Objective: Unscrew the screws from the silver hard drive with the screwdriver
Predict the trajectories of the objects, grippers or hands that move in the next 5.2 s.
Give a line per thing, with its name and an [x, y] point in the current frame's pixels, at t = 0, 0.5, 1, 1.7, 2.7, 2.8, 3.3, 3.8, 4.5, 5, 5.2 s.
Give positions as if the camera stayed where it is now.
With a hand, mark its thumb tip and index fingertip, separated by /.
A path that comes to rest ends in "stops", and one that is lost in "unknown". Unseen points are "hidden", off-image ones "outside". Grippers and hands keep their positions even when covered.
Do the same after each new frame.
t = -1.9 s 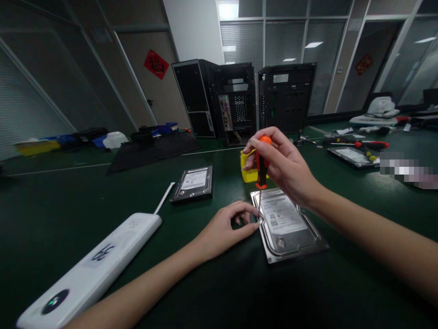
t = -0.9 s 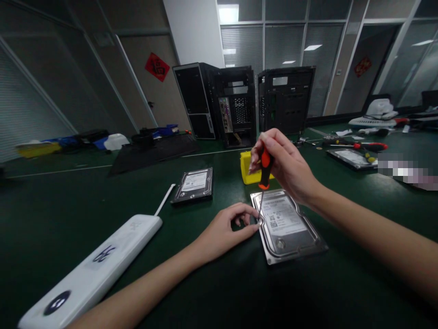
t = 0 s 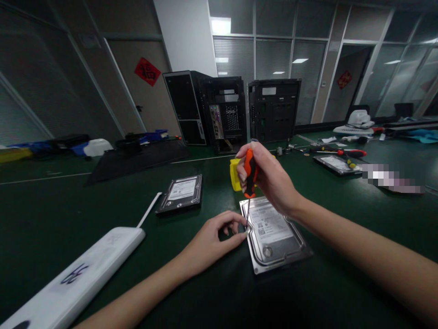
orange and black screwdriver: [250, 179] [250, 181] [250, 179] [250, 180] [246, 180] [244, 180] [243, 182] stops
right hand: [256, 149]/[239, 160] [244, 157]/[241, 161] [257, 149]/[238, 161] [248, 155]/[236, 151] [252, 153]/[234, 156] [247, 156]/[232, 159] [236, 164]/[235, 160] [244, 157]/[230, 158] [245, 156]/[227, 157] [236, 163]/[232, 164] [232, 167]/[228, 160]

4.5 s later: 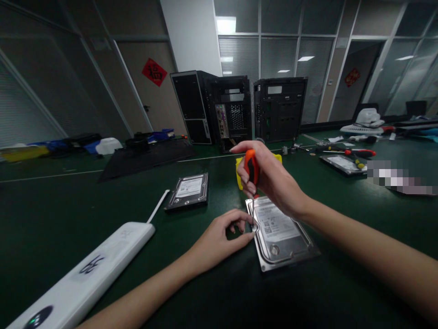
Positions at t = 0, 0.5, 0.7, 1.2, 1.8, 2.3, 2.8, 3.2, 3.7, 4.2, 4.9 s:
right hand: [254, 153]/[236, 154] [246, 160]/[241, 161] [242, 164]/[236, 157] [250, 156]/[240, 161] [258, 151]/[240, 157] [248, 159]/[247, 158] [253, 155]/[245, 159] [250, 157]/[246, 151] [252, 156]/[247, 154] [255, 152]/[242, 156] [247, 159]/[243, 157]

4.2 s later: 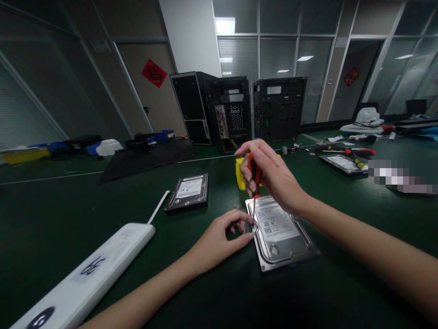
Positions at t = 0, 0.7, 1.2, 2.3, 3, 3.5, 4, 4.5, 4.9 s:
orange and black screwdriver: [256, 178] [256, 179] [250, 182] [254, 181] [251, 183] [248, 177] [306, 156] [311, 185] [308, 184]
left hand: [253, 234]/[257, 226] [253, 234]/[257, 225] [253, 235]/[257, 225] [254, 234]/[256, 225] [253, 234]/[256, 224] [254, 234]/[255, 225] [252, 237]/[255, 227] [243, 203]/[246, 199] [261, 179]/[269, 179]
right hand: [254, 153]/[240, 156] [246, 159]/[241, 158] [240, 165]/[243, 159] [246, 159]/[246, 159] [242, 166]/[238, 165] [235, 186]/[234, 186] [301, 149]/[292, 154] [305, 171]/[299, 185] [303, 169]/[296, 183]

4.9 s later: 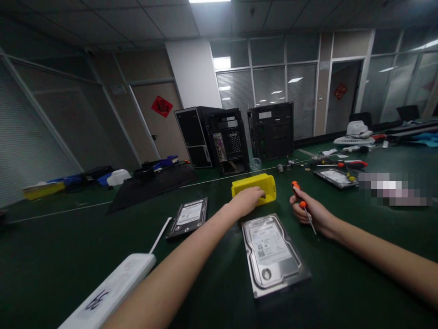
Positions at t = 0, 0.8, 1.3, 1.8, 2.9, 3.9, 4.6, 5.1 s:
orange and black screwdriver: [302, 203] [300, 205] [299, 207] [298, 209] stops
small silver screw: hidden hidden hidden hidden hidden hidden [240, 226] [222, 234]
left hand: [260, 200]/[267, 199] [254, 200]/[255, 198] [244, 205]/[244, 204] [243, 210]/[240, 204] [243, 207]/[245, 201] [245, 209]/[247, 206] [239, 227]/[240, 227] [218, 234]/[221, 230]
right hand: [296, 189]/[292, 203] [291, 191]/[290, 205] [290, 195]/[288, 210] [289, 197]/[287, 212] stops

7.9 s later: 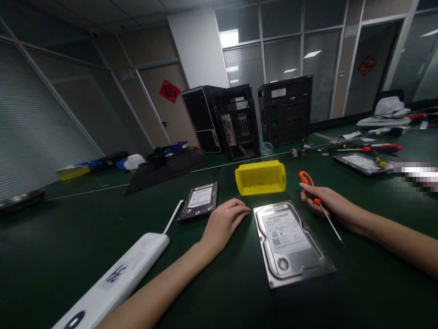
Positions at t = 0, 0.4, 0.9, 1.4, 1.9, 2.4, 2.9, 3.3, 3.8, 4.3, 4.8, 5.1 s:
small silver screw: [250, 211] [256, 206] [257, 207] [257, 207] [256, 207] [257, 207] [257, 206] [248, 201] [250, 209] [256, 206] stops
left hand: [247, 213]/[254, 212] [255, 207]/[258, 207] [255, 207]/[259, 207] [256, 209]/[260, 209] [254, 207]/[258, 208] [255, 208]/[259, 207] [254, 207]/[259, 207] [246, 202]/[249, 202] [249, 209]/[249, 210] [253, 207]/[257, 206] stops

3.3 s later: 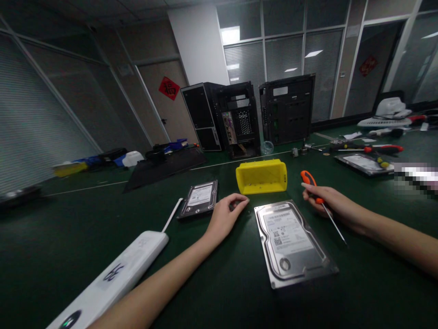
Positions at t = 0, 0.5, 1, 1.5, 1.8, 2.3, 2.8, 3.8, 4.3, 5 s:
small silver screw: [248, 200] [250, 208] [256, 205] [258, 206] [258, 207] [258, 207] [254, 202] [258, 207] stops
left hand: [247, 201]/[250, 200] [249, 208]/[249, 209] [254, 206]/[257, 205] [256, 208]/[258, 205] [256, 208]/[259, 206] [255, 208]/[259, 207] [252, 204]/[253, 200] [258, 209]/[262, 198] [259, 210]/[263, 198] [258, 211]/[265, 200]

